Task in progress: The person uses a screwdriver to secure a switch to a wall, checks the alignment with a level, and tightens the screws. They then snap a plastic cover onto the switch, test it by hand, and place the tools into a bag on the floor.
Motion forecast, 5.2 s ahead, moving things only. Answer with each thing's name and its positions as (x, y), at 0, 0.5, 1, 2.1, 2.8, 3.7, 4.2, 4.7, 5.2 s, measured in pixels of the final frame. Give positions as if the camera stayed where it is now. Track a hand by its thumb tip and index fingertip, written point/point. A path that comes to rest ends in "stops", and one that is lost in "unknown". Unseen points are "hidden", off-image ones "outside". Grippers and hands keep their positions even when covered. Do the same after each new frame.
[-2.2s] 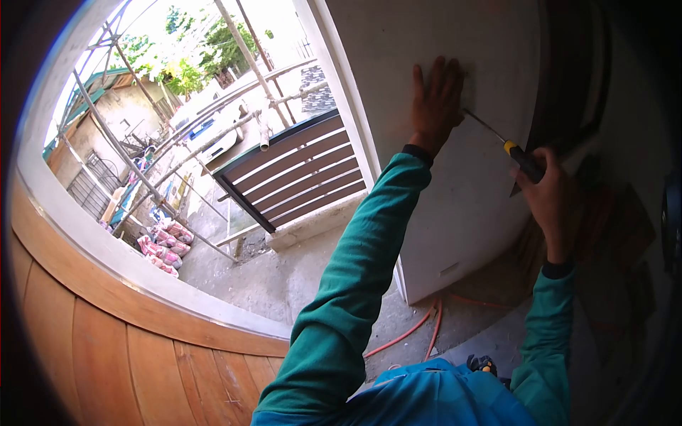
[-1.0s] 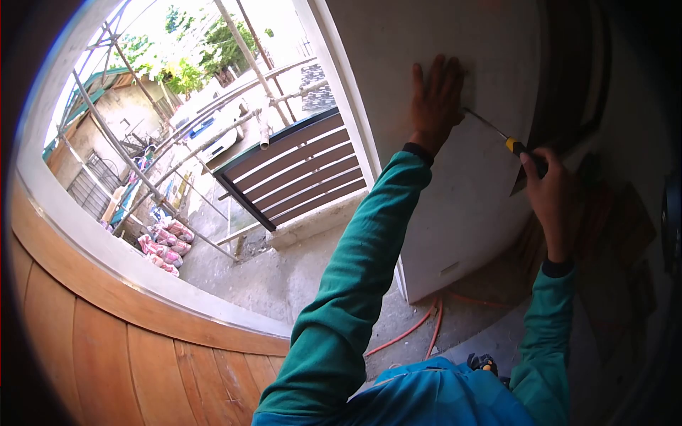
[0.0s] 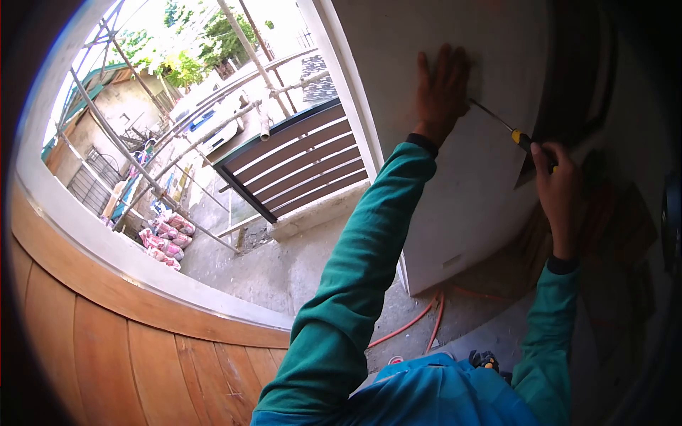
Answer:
black and yellow screwdriver: (518, 136) (513, 138) (511, 135) (507, 133) (510, 132) (508, 131) (506, 132) (530, 111) (526, 103)
left hand: (463, 106)/(466, 60) (461, 105)/(459, 58) (459, 104)/(455, 56) (455, 103)/(449, 54) stops
right hand: (531, 150)/(544, 148) (520, 152)/(537, 150) (522, 150)/(538, 147) (515, 153)/(535, 146) (517, 149)/(534, 147) (512, 147)/(527, 144) (513, 149)/(525, 144) (536, 133)/(545, 124) (534, 126)/(544, 116)

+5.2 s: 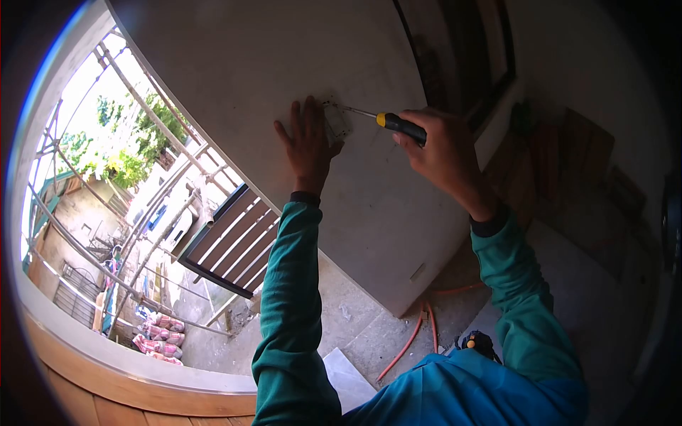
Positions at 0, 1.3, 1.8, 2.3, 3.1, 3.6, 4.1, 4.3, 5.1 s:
black and yellow screwdriver: (383, 119) (374, 106) (373, 108) (369, 107) (374, 107) stops
right hand: (399, 136)/(405, 121) (393, 123)/(407, 103) (382, 125)/(397, 107) (377, 125)/(389, 104) (384, 114)/(396, 100) (387, 116)/(395, 96) (397, 111)/(407, 93) (393, 114)/(400, 91) (392, 114)/(393, 90)

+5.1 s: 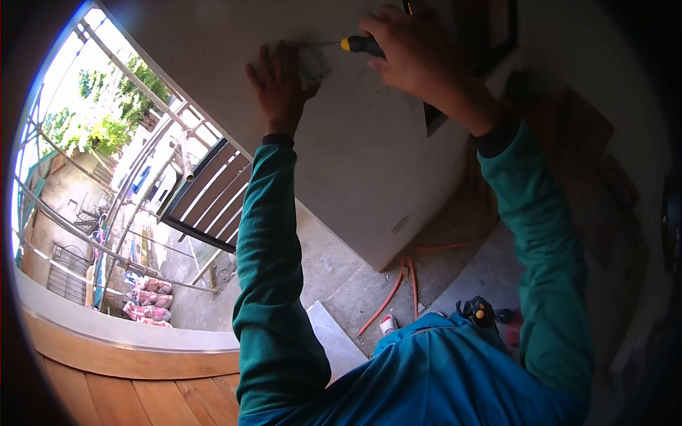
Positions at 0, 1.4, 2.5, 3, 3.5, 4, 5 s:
black and yellow screwdriver: (347, 44) (363, 47) (357, 48) (351, 51) (352, 47) (351, 45) (358, 49)
right hand: (367, 54)/(370, 29) (384, 55)/(395, 32) (373, 55)/(393, 40) (376, 69)/(386, 47) (372, 59)/(387, 40) (369, 60)/(381, 44) (378, 63)/(385, 41)

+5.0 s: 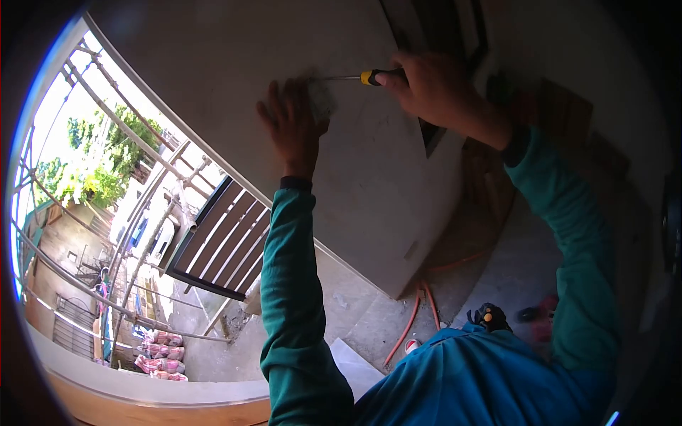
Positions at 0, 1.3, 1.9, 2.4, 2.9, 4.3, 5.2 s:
right hand: (388, 89)/(392, 67) (395, 81)/(407, 62) (403, 77)/(411, 62) (402, 81)/(399, 60) (398, 74)/(404, 52) (381, 73)/(395, 49) (382, 72)/(392, 46)

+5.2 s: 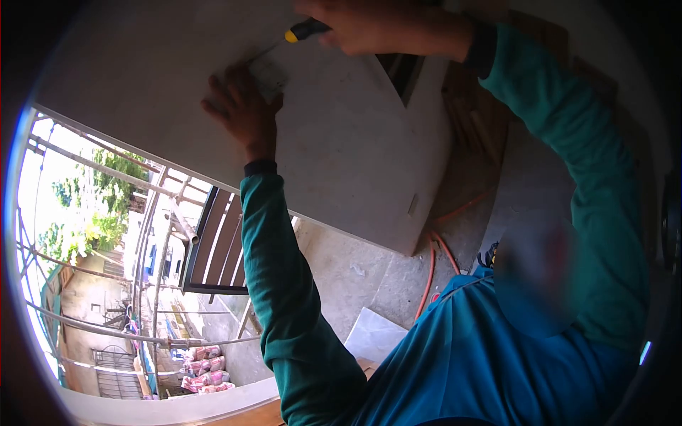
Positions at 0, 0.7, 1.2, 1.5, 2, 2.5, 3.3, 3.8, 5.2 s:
black and yellow screwdriver: (293, 35) (295, 36) (293, 42) (296, 44) (300, 42) (309, 40) (312, 39) (314, 37) (307, 40)
right hand: (310, 35)/(314, 6) (332, 40)/(339, 18) (323, 36)/(321, 14) (325, 52)/(323, 19) (328, 44)/(331, 24) (333, 46)/(326, 18) (338, 36)/(339, 17) (343, 32)/(340, 13) (334, 40)/(332, 17)

